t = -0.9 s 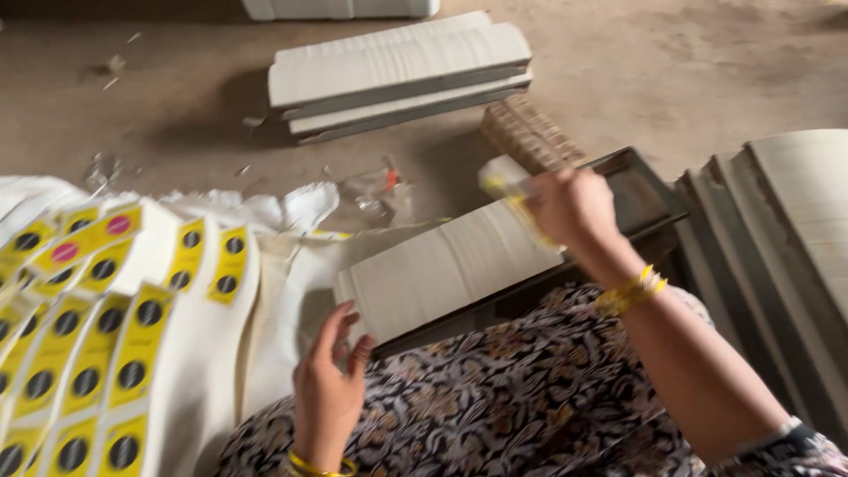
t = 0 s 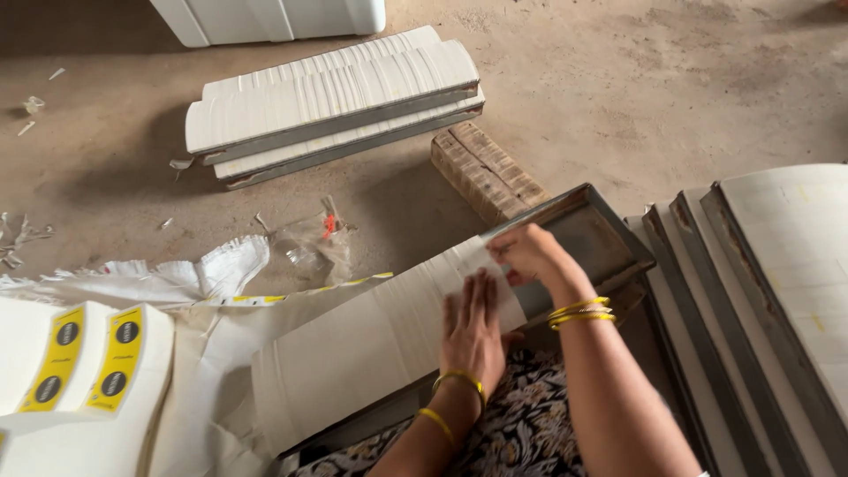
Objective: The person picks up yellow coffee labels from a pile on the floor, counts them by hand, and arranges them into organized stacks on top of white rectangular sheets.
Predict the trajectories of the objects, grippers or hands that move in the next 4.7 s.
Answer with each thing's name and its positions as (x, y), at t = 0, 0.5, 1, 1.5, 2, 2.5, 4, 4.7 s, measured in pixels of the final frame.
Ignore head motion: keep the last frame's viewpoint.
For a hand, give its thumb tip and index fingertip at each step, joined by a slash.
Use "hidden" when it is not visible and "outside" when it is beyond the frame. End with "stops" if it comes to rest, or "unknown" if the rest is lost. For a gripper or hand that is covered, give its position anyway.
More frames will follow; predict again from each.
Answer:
left hand: (521, 330)/(486, 275) (486, 323)/(450, 271) (249, 404)/(240, 384) (275, 382)/(274, 374) (260, 394)/(259, 387) (256, 392)/(256, 386) (168, 405)/(169, 398) (201, 380)/(202, 381)
right hand: (500, 258)/(488, 246) (504, 273)/(484, 244) (510, 286)/(488, 253) (497, 290)/(486, 264) (512, 284)/(494, 262) (495, 284)/(491, 262) (339, 280)/(338, 268) (27, 333)/(44, 340)

